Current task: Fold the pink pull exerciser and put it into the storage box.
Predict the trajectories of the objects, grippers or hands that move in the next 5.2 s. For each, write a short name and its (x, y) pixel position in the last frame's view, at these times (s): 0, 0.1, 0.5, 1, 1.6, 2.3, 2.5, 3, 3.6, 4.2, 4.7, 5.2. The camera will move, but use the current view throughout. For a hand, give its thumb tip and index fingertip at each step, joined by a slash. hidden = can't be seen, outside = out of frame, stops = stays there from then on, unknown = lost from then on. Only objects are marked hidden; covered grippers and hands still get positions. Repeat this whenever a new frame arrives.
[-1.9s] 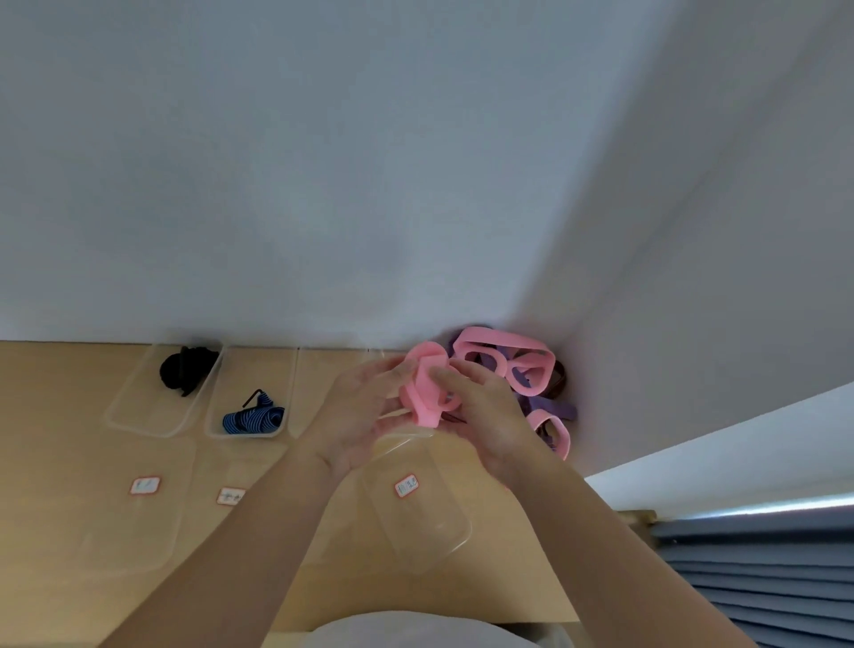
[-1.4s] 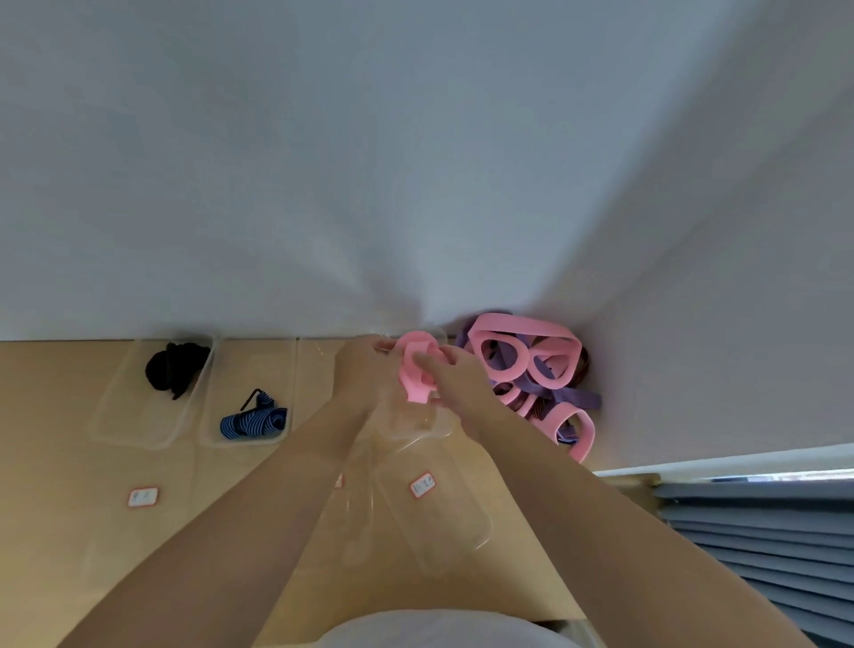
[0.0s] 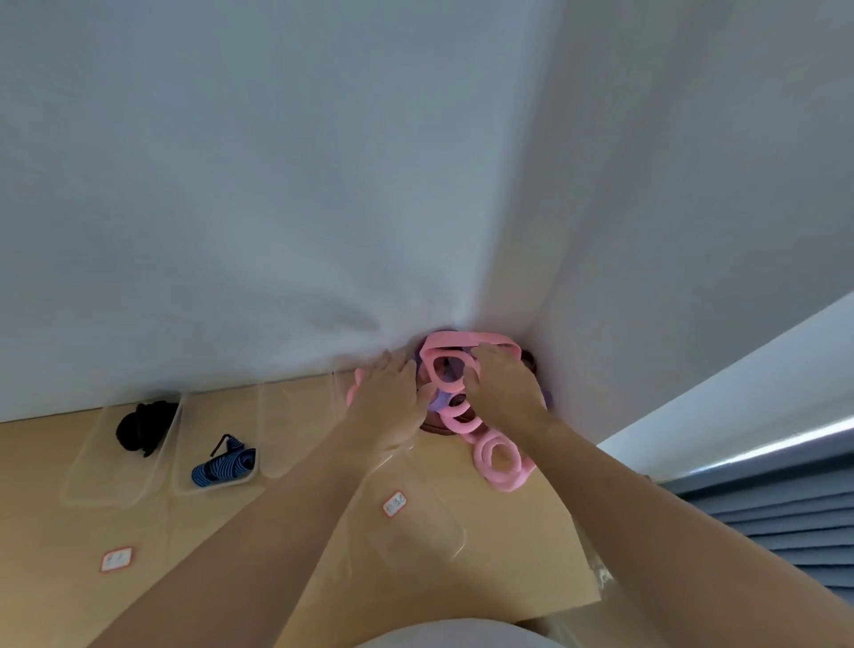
pink pull exerciser: (462, 354) (462, 354) (465, 351) (471, 353) (520, 356) (625, 343) (662, 351) (775, 435) (795, 553) (692, 584) (493, 647) outside
left hand: (424, 381)/(408, 374) (430, 382)/(414, 371) (434, 379)/(436, 384) (447, 378)/(454, 363) (493, 347)/(511, 346) (623, 256)/(646, 232) (664, 268)/(690, 243) (753, 322)/(799, 302) (765, 457)/(763, 436) (658, 494)/(657, 474) outside/(507, 584) outside/(384, 625)
right hand: (473, 363)/(477, 360) (481, 366)/(484, 363) (474, 358)/(471, 368) (461, 373)/(465, 376) (520, 349)/(499, 362) (662, 274)/(640, 257) (689, 283)/(667, 267) (820, 326)/(820, 312) (812, 443)/outside (717, 469)/(740, 436) (554, 524)/(540, 495) (398, 625)/(378, 582)

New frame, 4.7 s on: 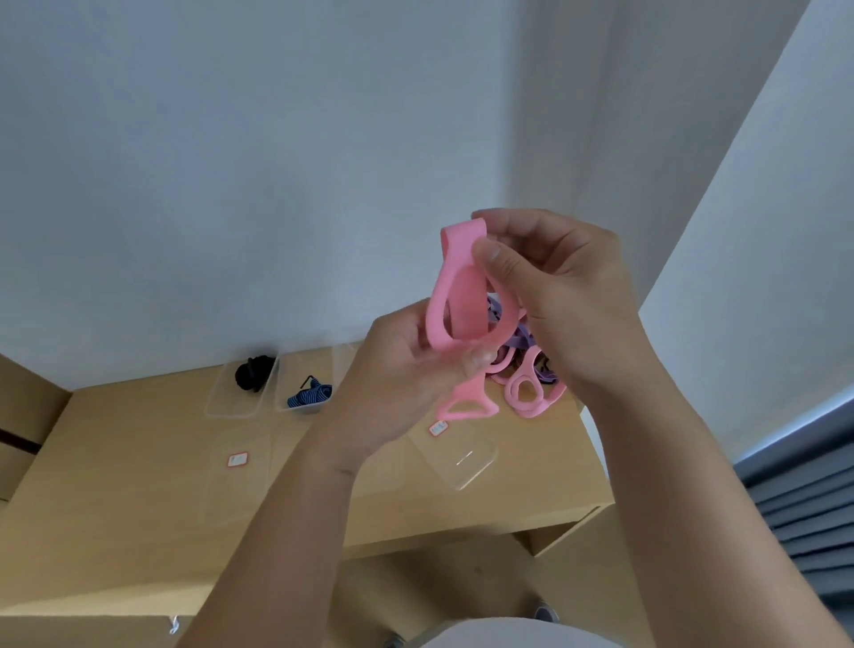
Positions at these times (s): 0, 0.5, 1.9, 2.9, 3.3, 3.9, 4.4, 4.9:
pink pull exerciser: (468, 318) (406, 362) (387, 367) (481, 268) (466, 260) (501, 249) (498, 244) (500, 265)
left hand: (482, 347)/(484, 323) (415, 392)/(421, 363) (393, 353)/(414, 357) (484, 276)/(485, 255) (458, 251)/(457, 236) (509, 267)/(501, 236) (503, 262)/(505, 232) (497, 286)/(513, 264)
right hand: (490, 247)/(480, 227) (420, 286)/(411, 263) (399, 325)/(369, 314) (504, 279)/(488, 269) (517, 294)/(508, 269) (526, 216)/(517, 233) (526, 208)/(524, 209) (519, 219)/(506, 228)

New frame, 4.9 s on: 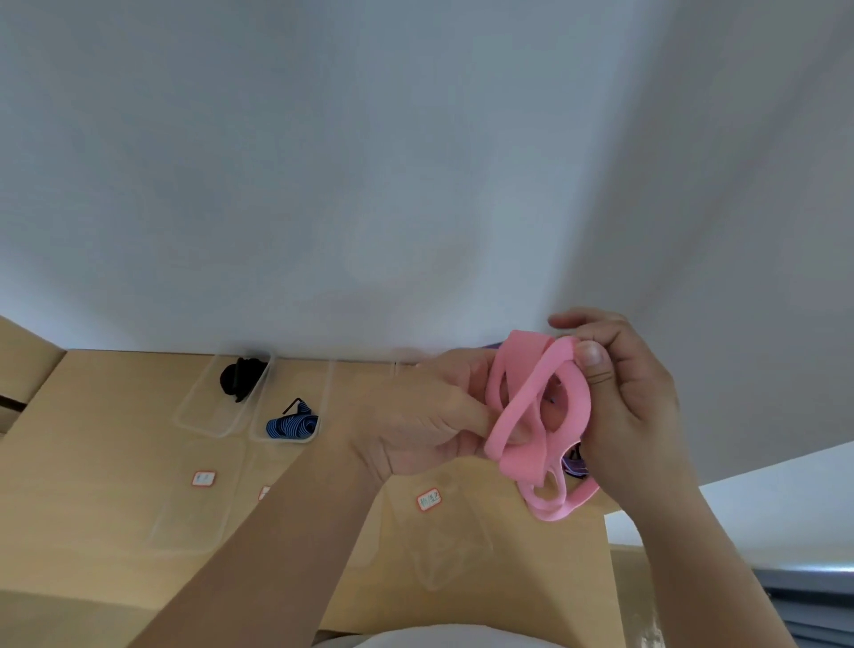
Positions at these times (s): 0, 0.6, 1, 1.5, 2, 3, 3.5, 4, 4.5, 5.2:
pink pull exerciser: (536, 404) (541, 427) (553, 415) (557, 419) (586, 429) (601, 427) (591, 402) (586, 394) (591, 412) (452, 432)
left hand: (525, 439)/(558, 397) (517, 381)/(555, 379) (560, 368)/(577, 373) (549, 377)/(567, 367) (565, 404)/(576, 382) (590, 384)/(582, 389) (619, 401)/(583, 378) (543, 365)/(556, 373) (548, 400)/(557, 378) (455, 438)/(440, 418)
right hand: (583, 340)/(559, 353) (577, 354)/(565, 337) (611, 336)/(569, 351) (594, 357)/(584, 367) (599, 362)/(588, 374) (594, 369)/(577, 380) (587, 384)/(581, 386) (589, 378)/(590, 384) (594, 376)/(592, 381) (477, 422)/(493, 404)

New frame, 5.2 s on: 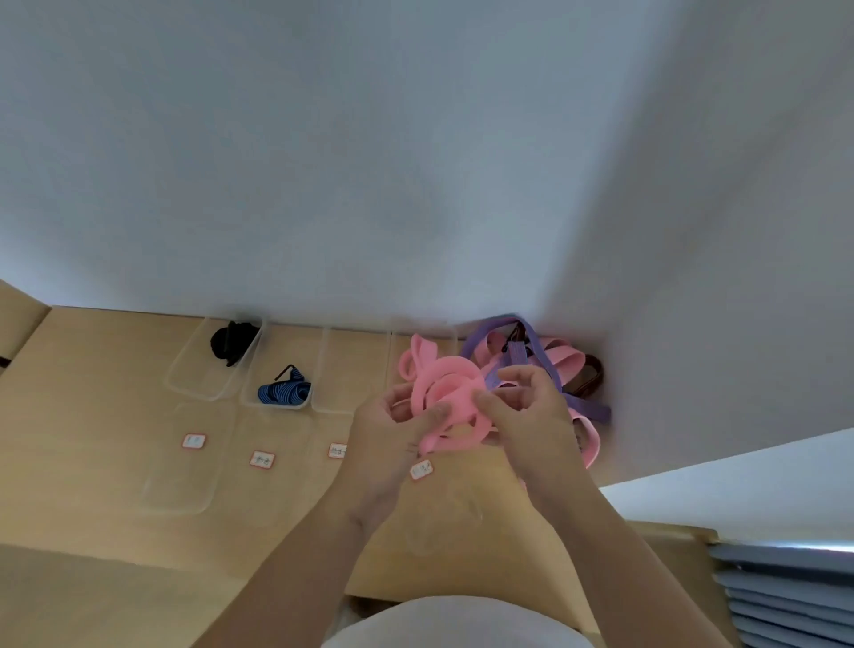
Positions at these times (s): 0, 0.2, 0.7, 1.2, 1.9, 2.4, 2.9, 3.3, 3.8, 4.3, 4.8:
pink pull exerciser: (451, 402) (426, 387) (424, 372) (422, 383) (418, 383) (418, 374) (434, 399) stops
pink pull exerciser: (584, 438) (584, 438) (584, 438) (584, 438) (584, 438) (584, 438) (584, 438) (584, 438) (555, 456) (564, 451) (551, 459)
left hand: (453, 409)/(438, 388) (428, 392)/(426, 383) (401, 376)/(418, 372) (411, 387)/(408, 380) (408, 383)/(413, 377) (417, 391)/(432, 376) (436, 373)/(434, 348) (514, 393)/(510, 349) (523, 429)/(518, 427) (535, 449)/(541, 435) (554, 427)/(562, 427)
right hand: (475, 394)/(493, 376) (447, 391)/(455, 376) (439, 388)/(453, 373) (445, 396)/(429, 397) (432, 385)/(422, 385) (433, 388)/(424, 391) (464, 361)/(465, 362) (573, 372)/(568, 373) (585, 431)/(576, 441) (560, 455)/(554, 448) (573, 428)/(568, 427)

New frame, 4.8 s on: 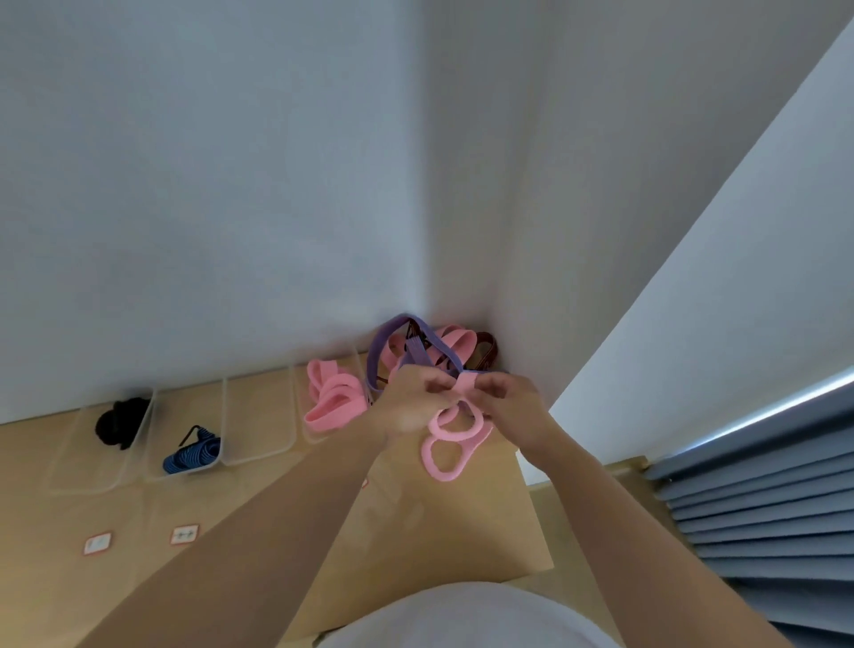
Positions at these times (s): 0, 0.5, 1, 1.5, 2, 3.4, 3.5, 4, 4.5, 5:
pink pull exerciser: (456, 428) (460, 359) (465, 315) (458, 316) (419, 306) (387, 303) (395, 301) (385, 286) stops
left hand: (453, 400)/(460, 397) (456, 324)/(464, 329) (451, 266)/(461, 264) (440, 261)/(456, 239) (396, 241)/(413, 223) (397, 328)/(399, 307) (397, 324)/(405, 305) (384, 270)/(395, 289) (379, 267)/(400, 261) (382, 272)/(384, 248)
right hand: (469, 395)/(465, 395) (467, 332)/(453, 320) (478, 263)/(466, 265) (470, 260)/(460, 262) (429, 238)/(435, 250) (382, 206)/(363, 192) (389, 203)/(372, 190) (396, 230)/(374, 224) (451, 299)/(404, 302) (438, 305)/(401, 301)

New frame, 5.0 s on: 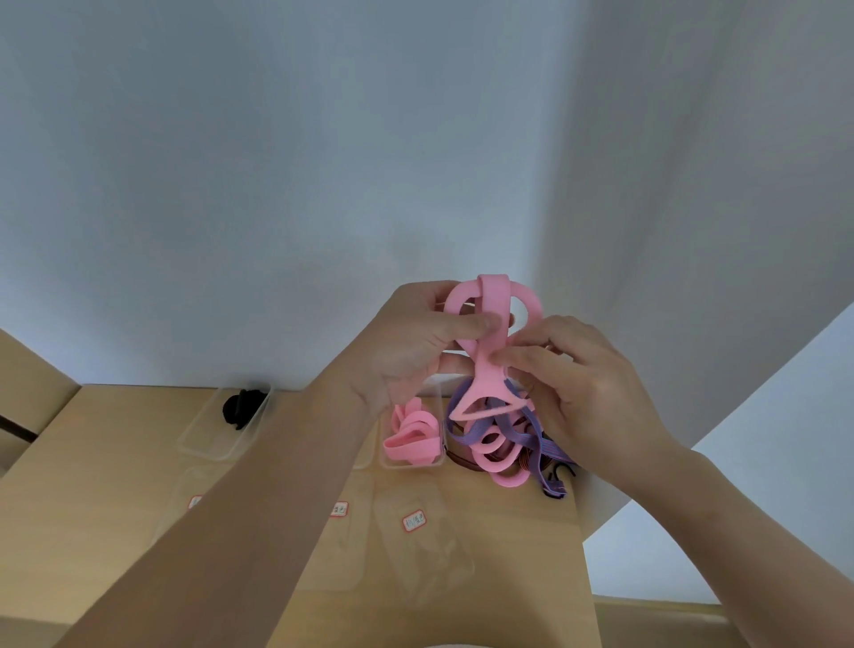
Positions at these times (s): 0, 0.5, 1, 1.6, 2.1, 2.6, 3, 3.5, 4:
pink pull exerciser: (492, 343) (485, 354) (497, 361) (474, 361) (470, 370) (475, 380) (465, 399) (460, 355) (466, 362)
left hand: (493, 327)/(498, 308) (488, 327)/(487, 301) (501, 369)/(505, 335) (478, 361)/(480, 342) (476, 371)/(482, 348) (478, 388)/(491, 352) (468, 411)/(485, 389) (455, 354)/(458, 328) (468, 350)/(463, 323)
right hand: (536, 365)/(505, 355) (497, 413)/(509, 414) (512, 352)/(531, 393) (498, 352)/(506, 356) (510, 364)/(500, 343) (521, 356)/(507, 346) (498, 368)/(501, 360) (503, 337)/(509, 334) (493, 359)/(481, 354)

